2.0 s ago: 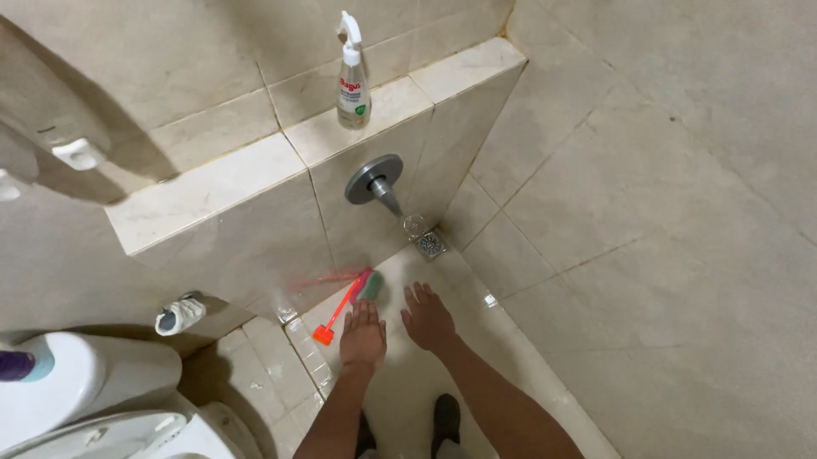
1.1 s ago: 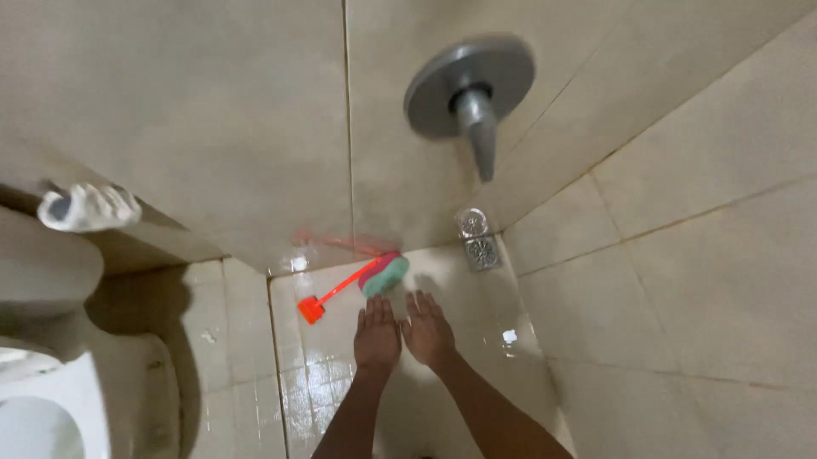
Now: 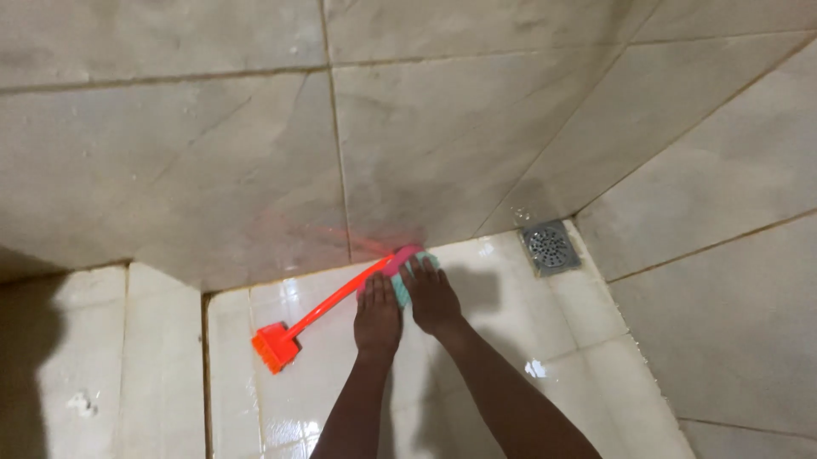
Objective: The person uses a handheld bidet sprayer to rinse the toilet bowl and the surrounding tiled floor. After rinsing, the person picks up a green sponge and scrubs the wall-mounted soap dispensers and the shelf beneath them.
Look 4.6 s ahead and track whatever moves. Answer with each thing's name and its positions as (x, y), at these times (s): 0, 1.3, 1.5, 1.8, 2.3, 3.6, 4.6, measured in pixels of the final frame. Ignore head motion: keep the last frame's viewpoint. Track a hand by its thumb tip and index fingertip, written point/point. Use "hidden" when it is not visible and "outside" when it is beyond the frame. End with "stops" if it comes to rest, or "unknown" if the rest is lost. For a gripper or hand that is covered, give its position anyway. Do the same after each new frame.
green and pink sponge: (401, 274) (376, 335) hidden hidden hidden hidden hidden
left hand: (400, 306)/(383, 279) (187, 352)/(242, 292) unknown
right hand: (418, 294)/(403, 266) (403, 396)/(450, 220) outside/(415, 263) unknown

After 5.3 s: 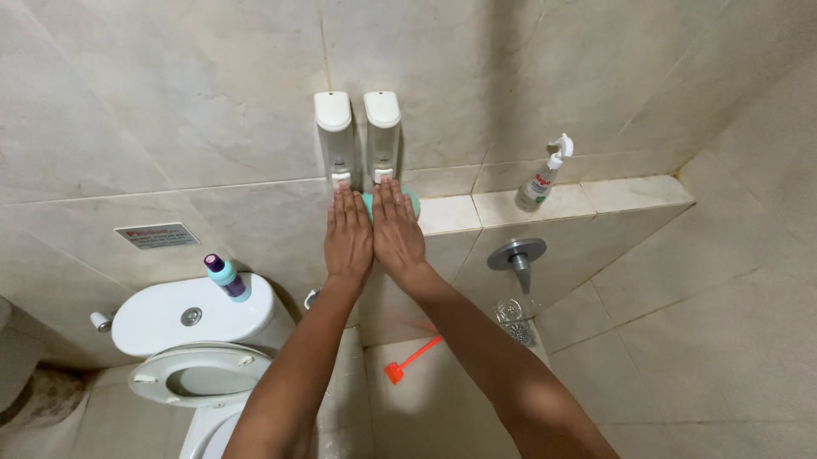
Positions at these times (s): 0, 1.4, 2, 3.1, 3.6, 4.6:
left hand: (364, 220)/(354, 191) (370, 215)/(360, 187) (338, 186)/(324, 176) (337, 182)/(324, 167) (334, 176)/(326, 166) (336, 179)/(331, 169)
right hand: (376, 217)/(380, 185) (383, 220)/(386, 184) (352, 188)/(367, 179) (349, 181)/(360, 182) (352, 175)/(357, 175) (355, 174)/(361, 157)

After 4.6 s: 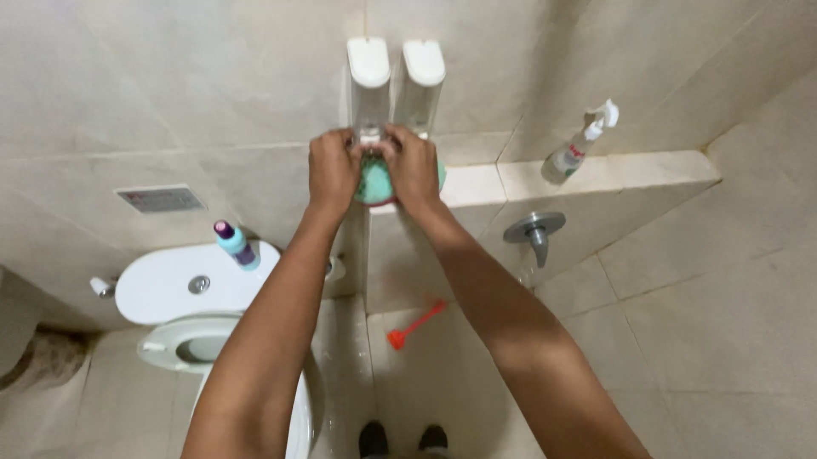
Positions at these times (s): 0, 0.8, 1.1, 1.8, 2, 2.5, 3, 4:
green and pink sponge: (389, 180) (389, 180) (389, 180) (389, 180) (389, 180) (389, 180) (397, 179) (472, 198)
left hand: (359, 147)/(353, 136) (362, 147)/(354, 134) (356, 150)/(353, 134) (359, 142)/(353, 129) (362, 147)/(353, 133) (362, 148)/(357, 136) (353, 180)/(335, 171) (452, 178)/(441, 176)
right hand: (381, 141)/(387, 123) (380, 144)/(387, 122) (383, 145)/(391, 127) (381, 141)/(388, 124) (382, 146)/(389, 129) (386, 147)/(391, 131) (426, 180)/(433, 164) (515, 190)/(503, 208)

